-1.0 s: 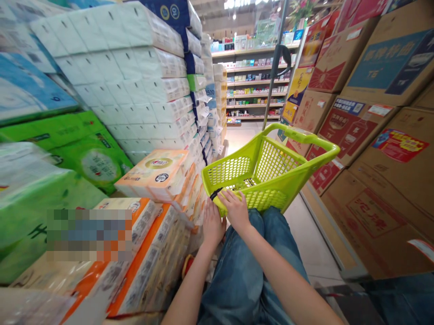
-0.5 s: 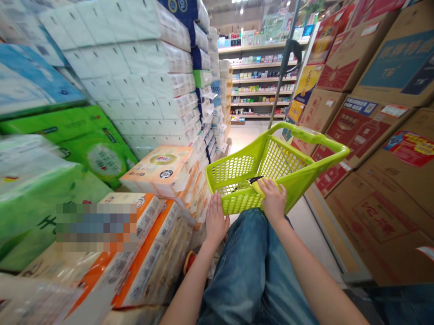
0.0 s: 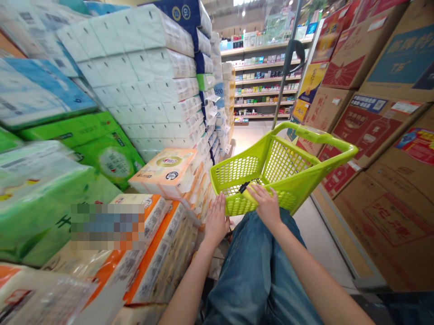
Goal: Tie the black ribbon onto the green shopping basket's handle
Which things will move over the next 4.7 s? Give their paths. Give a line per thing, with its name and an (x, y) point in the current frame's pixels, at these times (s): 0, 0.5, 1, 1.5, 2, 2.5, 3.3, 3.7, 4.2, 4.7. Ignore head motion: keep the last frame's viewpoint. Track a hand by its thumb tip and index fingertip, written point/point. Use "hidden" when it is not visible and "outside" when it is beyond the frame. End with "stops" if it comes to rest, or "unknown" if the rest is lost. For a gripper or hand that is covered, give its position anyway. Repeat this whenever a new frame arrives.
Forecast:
yellow sponge with black ribbon: (250, 191) (230, 196) (266, 188) (237, 197) (243, 192) (264, 188) (270, 185) (228, 196) (261, 186) (252, 192)
left hand: (226, 215)/(225, 194) (225, 216)/(225, 195) (226, 215)/(224, 194) (226, 216)/(224, 195) (228, 216)/(224, 196) (232, 214)/(224, 195) stops
right hand: (260, 202)/(247, 188) (240, 203)/(230, 192) (274, 197)/(261, 182) (248, 203)/(235, 192) (251, 203)/(241, 189) (274, 199)/(260, 184) (278, 196)/(266, 181) (236, 203)/(227, 192) (267, 198)/(257, 182) (266, 201)/(250, 187)

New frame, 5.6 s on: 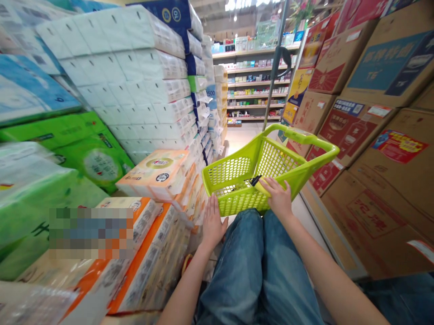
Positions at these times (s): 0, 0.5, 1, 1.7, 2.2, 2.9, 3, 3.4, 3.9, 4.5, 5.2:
yellow sponge with black ribbon: (262, 185) (224, 199) (240, 191) (251, 187) (245, 190) (230, 196) (248, 189) (235, 192) (261, 186) (235, 195) (287, 176)
right hand: (270, 195)/(258, 181) (234, 204)/(222, 194) (248, 199)/(238, 187) (259, 197)/(249, 183) (257, 199)/(244, 186) (242, 202)/(230, 191) (259, 198)/(246, 185) (243, 202)/(233, 188) (268, 197)/(256, 182) (247, 202)/(234, 190) (297, 185)/(284, 171)

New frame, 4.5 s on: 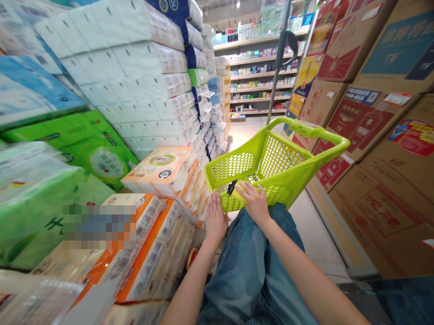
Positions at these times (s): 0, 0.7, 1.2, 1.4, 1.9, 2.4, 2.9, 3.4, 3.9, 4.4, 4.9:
yellow sponge with black ribbon: (237, 191) (291, 172) (267, 180) (294, 170) (266, 178) (298, 164) (296, 167) (268, 180) (292, 168) (295, 169) (266, 180)
left hand: (223, 212)/(218, 193) (261, 198)/(261, 178) stops
right hand: (249, 198)/(236, 187) (302, 182)/(288, 167) (280, 192)/(266, 176) (305, 180)/(291, 166) (279, 188)/(267, 172) (306, 175)/(297, 160) (307, 176)/(294, 163) (281, 189)/(267, 173) (301, 180)/(291, 164) (307, 178)/(293, 164) (277, 190)/(265, 174)

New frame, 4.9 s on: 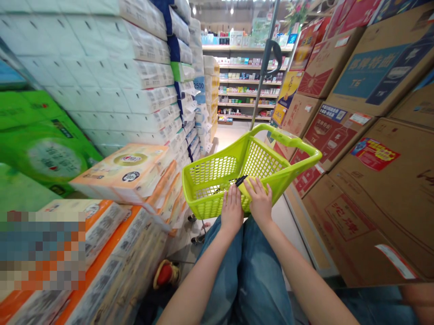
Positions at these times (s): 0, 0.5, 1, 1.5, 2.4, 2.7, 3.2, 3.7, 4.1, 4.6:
yellow sponge with black ribbon: (245, 187) (283, 170) (248, 187) (270, 177) (253, 184) (257, 184) (254, 184) (290, 170) (243, 187) (283, 171)
right hand: (255, 198)/(244, 181) (289, 182)/(284, 165) (260, 198)/(248, 181) (276, 190)/(270, 171) (261, 196)/(254, 176) (269, 194)/(258, 177) (264, 195)/(256, 178) (295, 181)/(289, 164) (256, 198)/(245, 181) (290, 181)/(283, 166)

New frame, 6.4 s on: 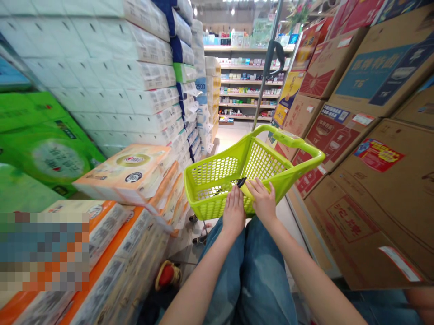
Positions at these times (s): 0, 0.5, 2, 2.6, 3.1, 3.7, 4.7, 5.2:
yellow sponge with black ribbon: (246, 188) (257, 183) (276, 175) (244, 189) (283, 174) (243, 189) (320, 170) (309, 177)
left hand: (241, 209)/(242, 188) (241, 208)/(242, 188) (240, 209)/(242, 187) (241, 207)/(241, 190) (239, 209)/(242, 187) (236, 206)/(237, 189) (276, 198)/(282, 177) (272, 199)/(281, 177)
right hand: (258, 199)/(246, 182) (268, 193)/(258, 177) (284, 187)/(277, 170) (253, 202)/(244, 183) (291, 184)/(280, 170) (253, 202)/(243, 184) (330, 183)/(323, 163) (321, 187)/(308, 168)

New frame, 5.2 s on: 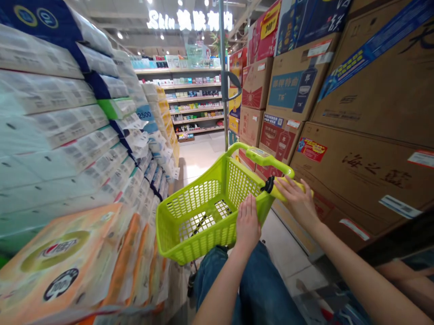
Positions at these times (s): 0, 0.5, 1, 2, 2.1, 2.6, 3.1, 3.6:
yellow sponge with black ribbon: (276, 190) (259, 196) (279, 181) (266, 193) (280, 182) (261, 197) (256, 199) (268, 187)
right hand: (288, 196)/(272, 182) (272, 207)/(258, 189) (288, 191)/(277, 175) (278, 198)/(264, 185) (289, 189)/(276, 176) (275, 201)/(260, 189) (270, 204)/(256, 191) (279, 194)/(268, 181)

